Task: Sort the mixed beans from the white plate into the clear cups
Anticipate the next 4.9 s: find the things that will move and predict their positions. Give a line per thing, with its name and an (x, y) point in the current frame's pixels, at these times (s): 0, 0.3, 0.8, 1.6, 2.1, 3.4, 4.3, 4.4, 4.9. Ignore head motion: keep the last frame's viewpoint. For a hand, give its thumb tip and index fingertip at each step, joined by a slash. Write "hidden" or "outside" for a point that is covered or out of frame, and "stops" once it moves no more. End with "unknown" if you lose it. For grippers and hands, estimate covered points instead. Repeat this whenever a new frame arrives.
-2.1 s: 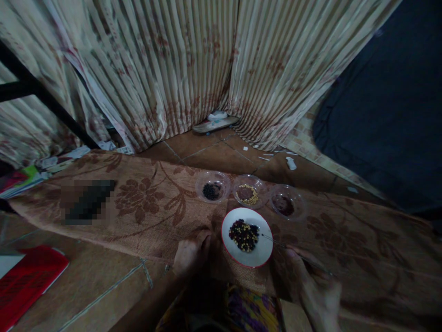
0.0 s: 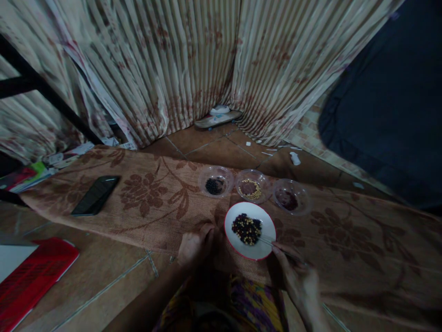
metal tweezers: (282, 250) (282, 250) (296, 246) (303, 243) (284, 251) (282, 250) (287, 241) (283, 227) (266, 193)
right hand: (275, 249)/(272, 247) (274, 249)/(272, 248) (291, 244)/(289, 243) (298, 241)/(297, 237) (279, 251)/(274, 246) (276, 250)/(273, 247) (281, 241)/(278, 237) (274, 225)/(272, 222) (256, 194)/(255, 191)

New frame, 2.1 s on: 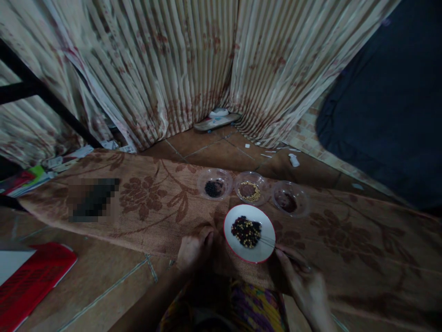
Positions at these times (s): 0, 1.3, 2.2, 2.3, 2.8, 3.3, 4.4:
metal tweezers: (284, 254) (282, 253) (287, 243) (282, 229) (264, 195) (285, 252) (283, 250)
right hand: (278, 253)/(274, 248) (276, 253)/(272, 249) (280, 244)/(277, 240) (273, 228)/(271, 225) (255, 196)/(254, 194) (280, 250)/(277, 244) (278, 250)/(271, 243)

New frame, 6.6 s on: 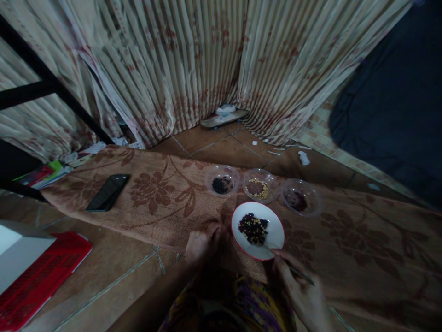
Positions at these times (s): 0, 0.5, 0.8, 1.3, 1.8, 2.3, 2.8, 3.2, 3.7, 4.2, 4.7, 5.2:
metal tweezers: (285, 263) (284, 262) (284, 263) (281, 262) (281, 263) (298, 233) (304, 228) (296, 257) (295, 255) (290, 249) (294, 248) (254, 186)
right hand: (276, 259)/(271, 254) (274, 259)/(269, 253) (272, 261)/(268, 254) (270, 262)/(266, 253) (272, 263)/(266, 254) (285, 229)/(280, 221) (295, 221)/(293, 217) (290, 253)/(285, 245) (290, 255)/(286, 249) (284, 249)/(279, 245) (289, 247)/(284, 243) (251, 184)/(248, 182)

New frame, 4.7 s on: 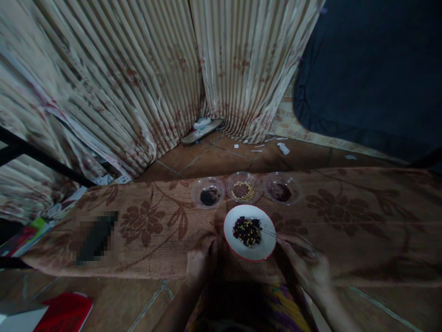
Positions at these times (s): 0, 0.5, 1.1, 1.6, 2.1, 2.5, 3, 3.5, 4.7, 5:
metal tweezers: (285, 241) (232, 192) (290, 236) (286, 252) (281, 252) (280, 249) (279, 247) (280, 248) (311, 206) (319, 195)
right hand: (280, 241)/(276, 238) (229, 192)/(227, 190) (281, 236)/(283, 234) (279, 250)/(278, 249) (274, 253)/(272, 252) (273, 249)/(270, 247) stops

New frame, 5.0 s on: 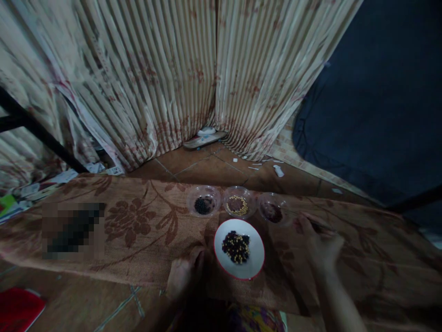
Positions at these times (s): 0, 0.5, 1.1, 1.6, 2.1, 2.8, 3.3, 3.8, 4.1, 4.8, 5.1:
metal tweezers: (311, 223) (282, 255) (271, 268) (269, 269) (269, 270) (270, 271) (270, 270) (270, 269) (270, 269) (298, 250) (306, 225)
right hand: (301, 217)/(301, 217) (278, 253)/(277, 250) (264, 271)/(260, 264) (263, 271)/(258, 263) (262, 270)/(258, 262) (264, 271)/(260, 264) (264, 271)/(260, 264) (264, 270)/(260, 264) (264, 270)/(260, 264) (287, 243)/(283, 240) (298, 220)/(296, 220)

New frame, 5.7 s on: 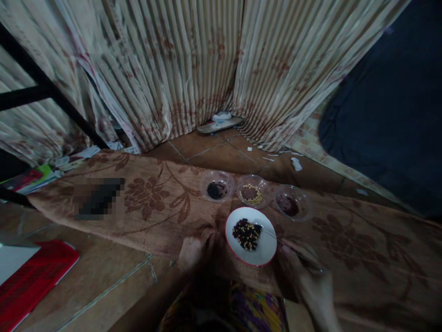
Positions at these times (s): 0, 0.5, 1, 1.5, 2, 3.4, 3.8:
metal tweezers: (290, 249) (287, 250) (285, 251) (285, 250) (285, 250) (293, 241) (286, 216)
right hand: (285, 248)/(282, 244) (280, 248)/(278, 246) (279, 249)/(276, 246) (279, 249)/(277, 246) (279, 248)/(277, 244) (285, 237)/(285, 236) (281, 212)/(280, 211)

